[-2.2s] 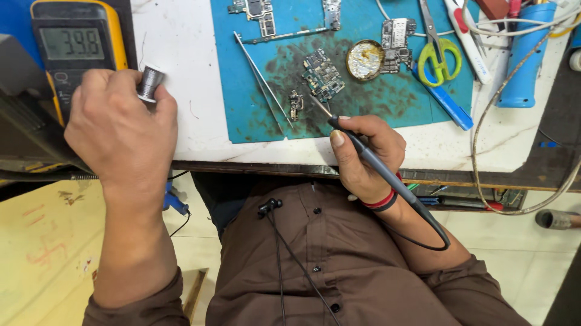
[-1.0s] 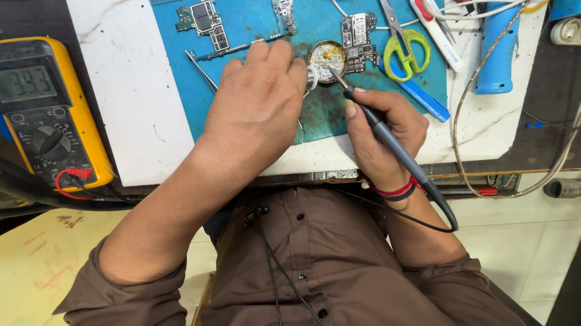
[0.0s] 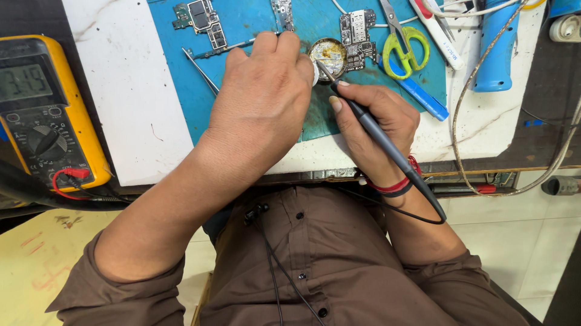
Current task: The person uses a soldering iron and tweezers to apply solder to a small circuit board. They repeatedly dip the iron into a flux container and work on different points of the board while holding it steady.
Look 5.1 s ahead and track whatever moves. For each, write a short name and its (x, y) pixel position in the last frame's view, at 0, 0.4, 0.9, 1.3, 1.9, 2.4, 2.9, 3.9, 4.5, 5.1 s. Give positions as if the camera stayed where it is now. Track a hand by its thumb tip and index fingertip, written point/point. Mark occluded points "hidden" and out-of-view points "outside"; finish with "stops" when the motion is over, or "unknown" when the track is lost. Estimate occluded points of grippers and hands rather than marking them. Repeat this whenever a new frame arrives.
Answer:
spool of solder wire: (314, 72) (303, 77) (221, 73) (128, 99) (128, 89) stops
left hand: (291, 88)/(293, 76) (281, 93)/(287, 74) (211, 87)/(206, 72) (129, 117)/(106, 92) (231, 126)/(214, 109) (235, 129)/(227, 115) (243, 129)/(236, 117) stops
right hand: (336, 100)/(343, 86) (336, 98)/(339, 87) (335, 101)/(338, 91) (333, 99)/(336, 94) (332, 97)/(335, 89) (330, 96)/(333, 90) (330, 98)/(333, 92) (334, 97)/(339, 89) (334, 100)/(338, 92) (333, 99)/(337, 94)

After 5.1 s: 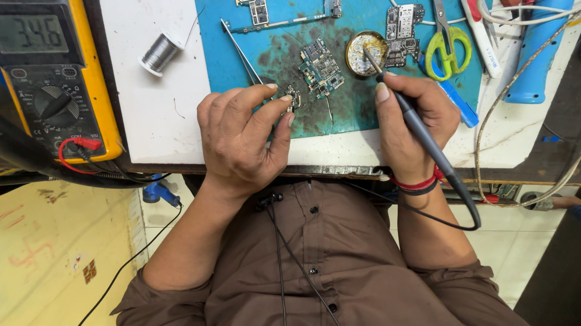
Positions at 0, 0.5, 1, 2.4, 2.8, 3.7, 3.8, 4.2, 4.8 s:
grey soldering iron: (420, 130) (419, 129) (418, 129) (417, 133) (418, 133) (418, 131) (418, 126) (439, 108) (441, 124)
right hand: (385, 88)/(390, 84) (384, 87)/(390, 83) (383, 85)/(389, 81) (383, 86)/(390, 84) (387, 87)/(392, 85) (387, 82)/(391, 82) (388, 81)/(392, 78) (394, 61)/(400, 60) (395, 77)/(400, 78)

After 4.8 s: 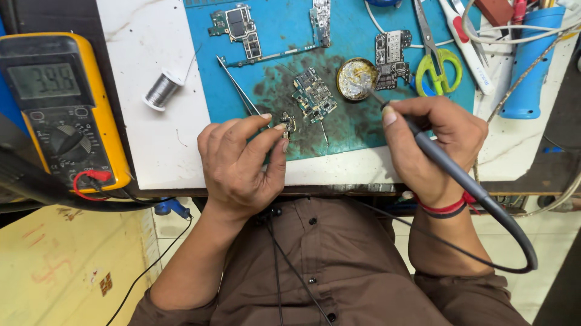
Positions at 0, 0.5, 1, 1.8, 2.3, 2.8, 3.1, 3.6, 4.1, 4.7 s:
grey soldering iron: (438, 157) (446, 186) (464, 189) (388, 177) (416, 164) (407, 176) (421, 166) (420, 152) (364, 194) (358, 193)
metal tweezers: (247, 101) (247, 101) (247, 101) (247, 101) (211, 108) (205, 105) stops
left hand: (282, 139)/(278, 129) (277, 145)/(273, 134) (262, 152)/(269, 136) (285, 153)/(278, 120) (282, 151)/(276, 122) (257, 152)/(265, 132) (267, 152)/(272, 138) (267, 152)/(272, 143) (274, 149)/(275, 142) (276, 150)/(278, 147)
right hand: (392, 112)/(397, 112) (405, 130)/(412, 125) (407, 144)/(410, 143) (352, 144)/(360, 130) (360, 139)/(366, 129) (358, 142)/(359, 134) (368, 145)/(368, 133) (377, 131)/(371, 135) (325, 155)/(335, 145) (309, 159)/(318, 154)

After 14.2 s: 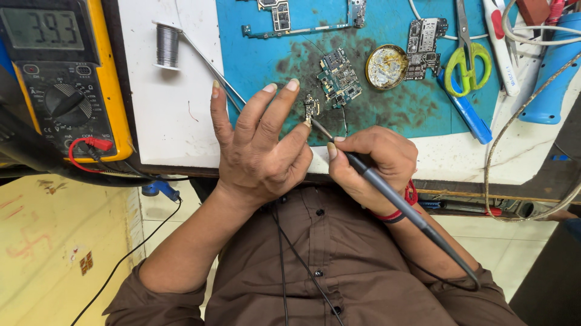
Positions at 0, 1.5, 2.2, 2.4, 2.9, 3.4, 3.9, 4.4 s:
grey soldering iron: (383, 187) (440, 147) (440, 146) (441, 147) (437, 147) (436, 147) (439, 148) (443, 151)
right hand: (332, 148)/(343, 144) (400, 96)/(411, 100) (401, 95)/(412, 97) (401, 95)/(412, 97) (401, 95)/(411, 98) (402, 95)/(413, 98) (405, 96)/(414, 102) (408, 96)/(418, 103)

